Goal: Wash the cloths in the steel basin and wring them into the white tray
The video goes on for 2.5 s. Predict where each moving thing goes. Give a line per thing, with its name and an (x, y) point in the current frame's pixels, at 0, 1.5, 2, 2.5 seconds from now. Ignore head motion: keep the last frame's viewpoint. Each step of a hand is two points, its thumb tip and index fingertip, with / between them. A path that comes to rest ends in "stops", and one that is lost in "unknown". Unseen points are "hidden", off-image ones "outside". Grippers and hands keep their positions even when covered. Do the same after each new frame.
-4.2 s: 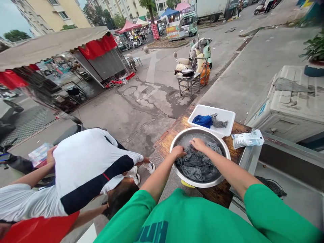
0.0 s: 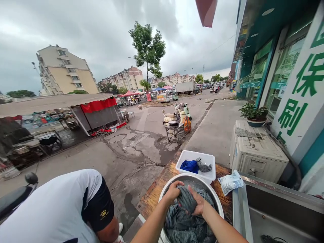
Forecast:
dark gray cloth: (186, 198) (183, 205) (192, 164) (197, 169)
right hand: (185, 186)/(183, 199) (186, 213)/(183, 211) (187, 167)/(190, 171) (180, 206)/(178, 195)

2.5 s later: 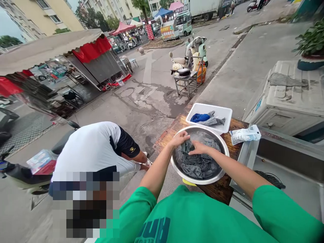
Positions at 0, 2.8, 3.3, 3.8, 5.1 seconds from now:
dark gray cloth: (186, 146) (189, 142) (197, 139) (199, 146) (189, 146)
left hand: (192, 134)/(187, 135) (191, 145)/(190, 138) (188, 139)/(190, 136) (192, 147)/(200, 144) (185, 135)/(194, 135)
right hand: (190, 152)/(188, 144) (192, 138)/(188, 136) (208, 137)/(204, 137) (192, 131)/(191, 139) (193, 139)/(183, 143)

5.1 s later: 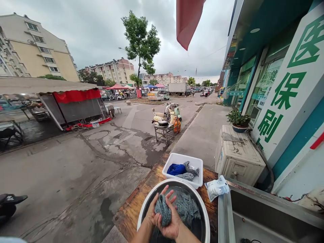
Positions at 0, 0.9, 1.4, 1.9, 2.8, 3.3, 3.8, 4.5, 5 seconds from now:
dark gray cloth: (164, 209) (166, 210) (167, 210) (179, 170) stops
gray-brown cloth with red stripes: hidden hidden hidden hidden (170, 193) (166, 199) (167, 207) (170, 188) (168, 207)
left hand: (160, 193)/(170, 191) (167, 198)/(169, 193) unknown

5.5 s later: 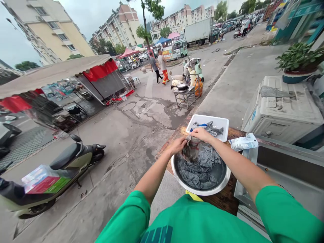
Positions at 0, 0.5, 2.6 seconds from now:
left hand: (186, 141)/(188, 143) (189, 137)/(189, 142) (193, 133)/(193, 138)
right hand: (188, 133)/(195, 137) (198, 140)/(200, 141) (191, 143)/(185, 141)

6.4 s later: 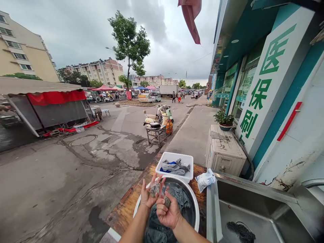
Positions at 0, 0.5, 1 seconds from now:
gray-brown cloth with red stripes: (160, 194) (162, 200) (165, 203)
left hand: (147, 177)/(158, 174) (163, 188)/(165, 186) (167, 191)/(165, 189)
right hand: (163, 191)/(159, 195) (158, 211)/(161, 210) (163, 215)/(164, 213)

